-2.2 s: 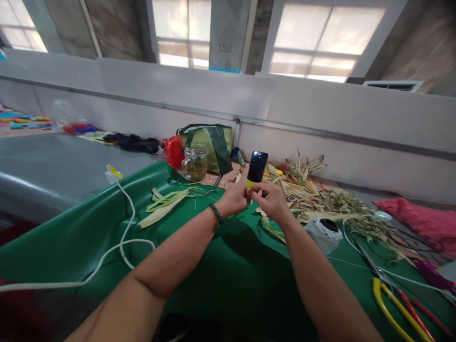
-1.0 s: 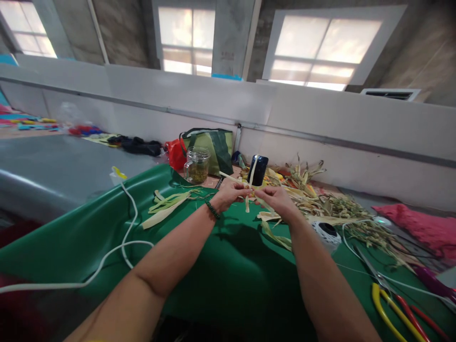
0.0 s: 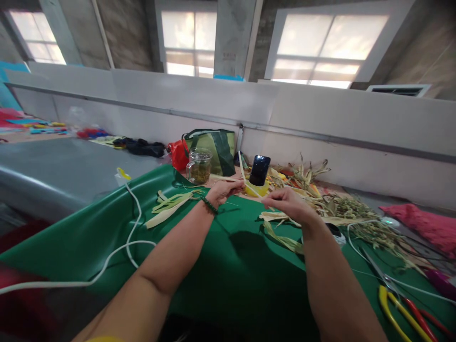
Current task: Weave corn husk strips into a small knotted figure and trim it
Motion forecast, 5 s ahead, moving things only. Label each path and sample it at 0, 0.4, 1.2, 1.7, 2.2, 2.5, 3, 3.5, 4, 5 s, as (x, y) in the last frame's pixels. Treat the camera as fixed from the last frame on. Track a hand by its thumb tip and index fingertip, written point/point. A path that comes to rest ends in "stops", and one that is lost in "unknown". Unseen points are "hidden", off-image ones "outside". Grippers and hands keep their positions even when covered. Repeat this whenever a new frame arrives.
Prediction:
woven corn husk strips: (245, 182) (248, 186) (253, 185) (254, 186) (256, 186) (256, 186) (252, 193) (258, 209) (256, 199) (246, 187)
left hand: (248, 182)/(244, 182) (250, 176)/(245, 190) (255, 191)/(255, 173) (257, 186)/(251, 188) (263, 189)/(256, 194) (264, 195)/(258, 200) (262, 199)/(257, 202) (269, 216)/(263, 215) (266, 206)/(261, 209) (257, 188)/(253, 193)
right hand: (260, 202)/(270, 213) (252, 195)/(255, 204) (260, 181)/(258, 190) (260, 181)/(260, 189) (259, 183)/(257, 192) (257, 185)/(256, 193) (258, 186)/(263, 198) (255, 194)/(253, 200) (255, 189)/(257, 197) (247, 195)/(253, 208)

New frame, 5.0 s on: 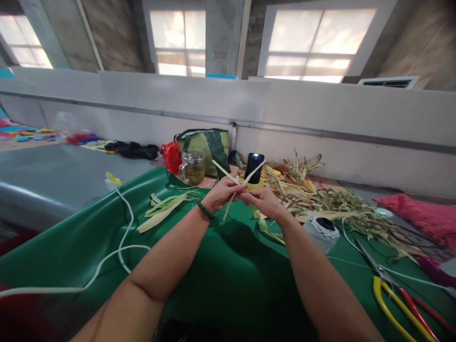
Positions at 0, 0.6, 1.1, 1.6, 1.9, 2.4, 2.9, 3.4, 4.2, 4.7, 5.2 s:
woven corn husk strips: (239, 186) (237, 186) (238, 184) (238, 183) (238, 185) (240, 184) (242, 185) (245, 192) (243, 186) (249, 191) (245, 187)
left hand: (250, 186)/(246, 191) (247, 183)/(244, 188) (244, 183)/(241, 183) (245, 183)/(243, 183) (246, 181)/(245, 184) (248, 186)/(243, 189) (251, 190)/(245, 192) (250, 193)/(246, 200) (240, 186)/(247, 182) (250, 201)/(255, 193) (248, 192)/(248, 185)
right hand: (240, 194)/(248, 207) (246, 193)/(253, 205) (242, 189)/(246, 198) (237, 198)/(244, 208) (239, 192)/(245, 203) (243, 193)/(248, 204) (256, 188)/(258, 192) (283, 165)/(279, 178) (244, 202)/(250, 205) (245, 198)/(251, 202) (244, 192)/(247, 195)

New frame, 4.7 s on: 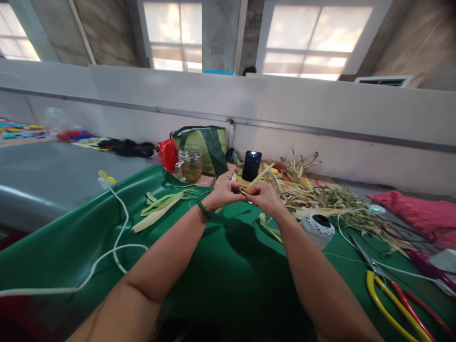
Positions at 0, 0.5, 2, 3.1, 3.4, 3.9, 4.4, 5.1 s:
woven corn husk strips: (246, 189) (242, 185) (245, 181) (238, 181) (244, 189) (246, 190) (242, 185) (242, 182)
left hand: (247, 199)/(252, 191) (245, 190)/(245, 183) (248, 184)/(245, 185) (242, 181)/(237, 186) (246, 197)/(243, 203) (254, 199)/(251, 196) (249, 191)/(244, 191) (246, 187)/(237, 185)
right hand: (242, 196)/(248, 200) (241, 190)/(244, 193) (246, 180)/(246, 187) (246, 191)/(242, 191) (250, 186)/(249, 189) (249, 185)/(249, 188) (259, 174)/(256, 186) (245, 181)/(245, 185)

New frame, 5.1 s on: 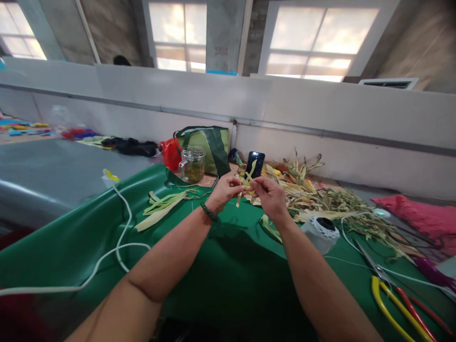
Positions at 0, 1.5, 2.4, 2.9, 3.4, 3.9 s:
woven corn husk strips: (246, 183) (244, 185) (246, 189) (248, 191) (253, 197) (250, 193)
left hand: (250, 188)/(241, 186) (240, 192)/(241, 185) (243, 195)/(243, 189) (246, 196)/(249, 170) (256, 209)/(253, 210) (260, 201)/(254, 201)
right hand: (250, 182)/(249, 185) (247, 193)/(242, 194) (249, 194)/(248, 201) (247, 191)/(247, 192) (256, 180)/(253, 183) (254, 184)/(255, 192)

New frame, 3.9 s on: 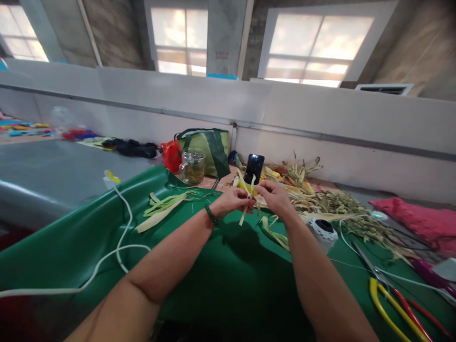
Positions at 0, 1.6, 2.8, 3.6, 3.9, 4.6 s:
woven corn husk strips: (250, 196) (244, 193) (247, 197) (250, 200) (242, 186) (240, 184)
left hand: (260, 203)/(253, 204) (256, 200)/(252, 199) (255, 202)/(247, 206) (252, 211)/(255, 211) (251, 189)/(247, 191) (243, 178)/(244, 180)
right hand: (254, 186)/(254, 194) (247, 190)/(248, 194) (245, 195)/(246, 200) (248, 189)/(249, 196) (255, 182)/(258, 197) (238, 196)/(240, 207)

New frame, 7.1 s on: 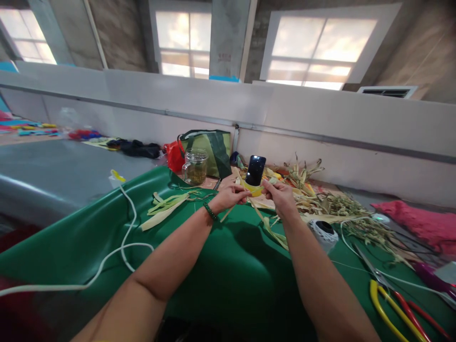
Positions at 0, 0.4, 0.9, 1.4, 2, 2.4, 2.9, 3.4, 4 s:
woven corn husk strips: (249, 194) (242, 183) (244, 184) (247, 185) (246, 186) (245, 182) (251, 186) stops
left hand: (254, 194)/(248, 200) (238, 187)/(238, 193) (240, 186)/(246, 183) (247, 190)/(252, 184) (251, 189)/(250, 188) (250, 190)/(250, 188) (253, 194)/(253, 190) (258, 191)/(256, 189) (253, 190)/(247, 189)
right hand: (261, 179)/(262, 190) (262, 182)/(260, 186) (241, 196)/(244, 199) (245, 191)/(248, 193) (246, 192)/(248, 195) (238, 196)/(237, 202) (251, 184)/(253, 192) (254, 183)/(258, 192) (248, 188)/(249, 192)

